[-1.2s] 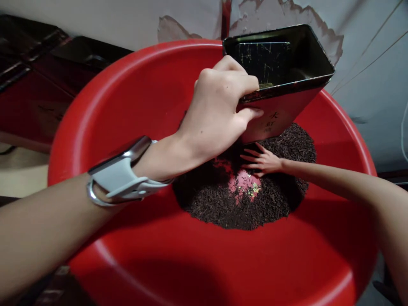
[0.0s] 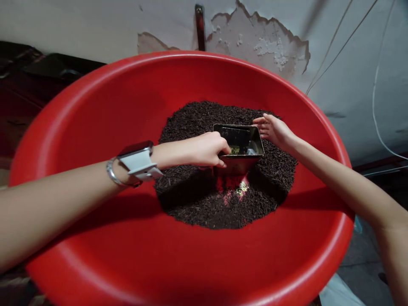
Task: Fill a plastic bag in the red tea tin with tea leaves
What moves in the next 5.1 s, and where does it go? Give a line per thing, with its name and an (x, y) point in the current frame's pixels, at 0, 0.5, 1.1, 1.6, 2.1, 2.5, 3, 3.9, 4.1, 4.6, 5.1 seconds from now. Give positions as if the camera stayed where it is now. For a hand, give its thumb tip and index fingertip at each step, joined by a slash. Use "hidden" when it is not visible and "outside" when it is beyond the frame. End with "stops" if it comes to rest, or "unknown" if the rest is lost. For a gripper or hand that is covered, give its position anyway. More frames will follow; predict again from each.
red tea tin: (237, 155) (242, 164) (239, 169) stops
black tin lid with gold underside: (239, 141) (243, 157) (238, 157) (265, 127) (275, 126) (267, 149) stops
clear plastic bag: hidden hidden hidden (244, 161) (244, 161) (246, 164) (251, 148) (249, 145) (250, 147) (254, 156) (248, 153)
left hand: (224, 166)/(217, 166) (230, 137)/(229, 136) (220, 137)/(232, 139) (220, 135)/(231, 139) (242, 151)/(246, 154) (244, 175)/(242, 180) (251, 164)/(246, 151) (244, 156)/(236, 156) (240, 156)/(237, 154) (256, 158)/(255, 161) (251, 149)/(250, 137)
right hand: (264, 115)/(255, 123) (246, 144)/(246, 146) (240, 149)/(236, 149) (279, 115)/(278, 97) (276, 132)/(276, 132) (252, 162)/(259, 166) (262, 122)/(260, 126) (268, 128)/(266, 125) (259, 122)/(255, 123) (261, 122)/(268, 132) (264, 141)/(259, 130)

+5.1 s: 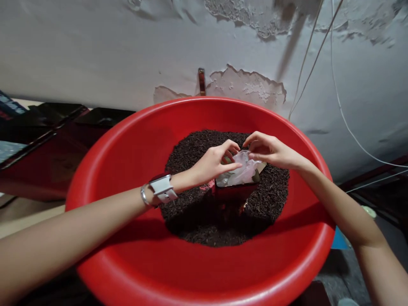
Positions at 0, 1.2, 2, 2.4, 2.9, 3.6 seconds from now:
clear plastic bag: (240, 169) (240, 158) (234, 171) stops
left hand: (241, 166)/(240, 156) (214, 156)/(228, 143) (212, 182)/(227, 155) (211, 183)/(229, 158) (198, 183)/(201, 176) (206, 196)/(216, 195)
right hand: (249, 158)/(245, 150) (266, 153)/(262, 158) (257, 181)/(247, 162) (257, 184)/(248, 166) (255, 183)/(246, 163) (245, 195)/(242, 196)

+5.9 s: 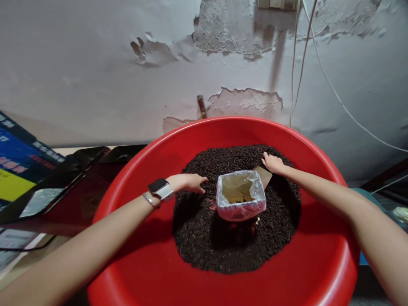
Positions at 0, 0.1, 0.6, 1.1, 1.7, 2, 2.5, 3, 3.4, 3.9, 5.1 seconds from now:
clear plastic bag: (241, 195) (241, 195) (241, 195) (241, 195) (241, 201) stops
left hand: (204, 192)/(210, 182) (206, 197)/(211, 187) (205, 197)/(209, 189) (213, 165)/(214, 164) (229, 211)/(238, 173) (228, 209)/(236, 172) (229, 209)/(238, 175) (224, 187)/(227, 181) (227, 185)/(227, 187) stops
right hand: (263, 159)/(265, 157) (262, 159)/(264, 159) (222, 193)/(227, 191) (225, 191)/(226, 188) (227, 187)/(228, 183) (226, 189)/(228, 184) (226, 187)/(227, 183) (226, 188)/(229, 185) (227, 187)/(227, 185) (230, 190)/(230, 189) (229, 188)/(227, 184)

